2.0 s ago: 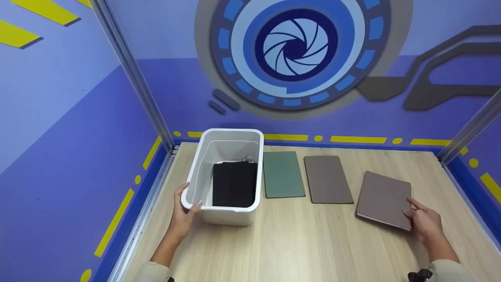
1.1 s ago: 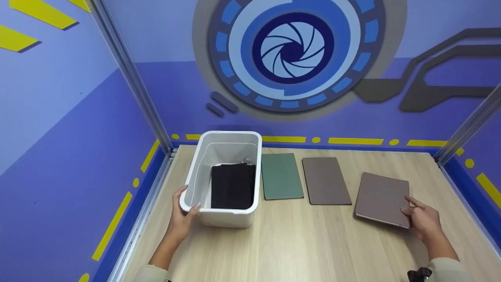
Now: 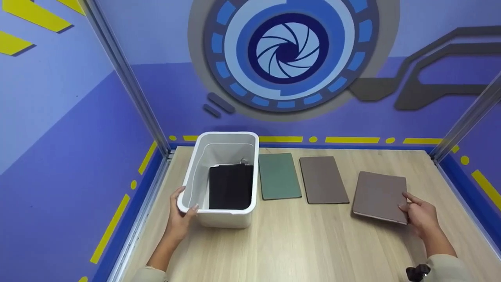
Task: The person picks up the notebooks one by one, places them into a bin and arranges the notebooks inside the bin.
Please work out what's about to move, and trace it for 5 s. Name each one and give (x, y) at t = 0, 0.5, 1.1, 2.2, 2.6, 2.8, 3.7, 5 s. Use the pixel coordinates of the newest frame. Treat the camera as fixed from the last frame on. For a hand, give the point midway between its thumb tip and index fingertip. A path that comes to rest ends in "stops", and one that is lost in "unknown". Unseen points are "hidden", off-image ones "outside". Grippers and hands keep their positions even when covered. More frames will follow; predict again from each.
brown notebook: (380, 197) (380, 197) (381, 196) (382, 195) (385, 193) (384, 192) (373, 181) (334, 171)
right hand: (404, 202) (404, 201) (404, 201) (405, 199) (407, 198) (407, 196) (394, 185) (356, 172)

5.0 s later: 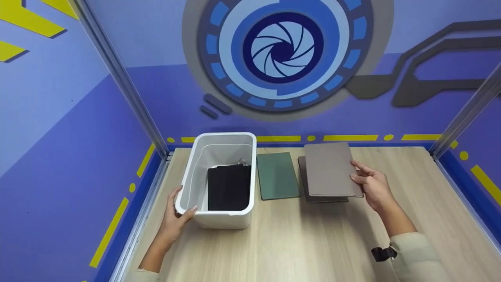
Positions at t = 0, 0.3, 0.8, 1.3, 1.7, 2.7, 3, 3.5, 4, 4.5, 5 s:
brown notebook: (332, 169) (320, 166) (301, 165) (273, 166) (244, 164) (227, 190) stops
right hand: (354, 171) (342, 167) (323, 165) (294, 165) (265, 163) (273, 170) (296, 173) (334, 199) (347, 207) (345, 203) (338, 192)

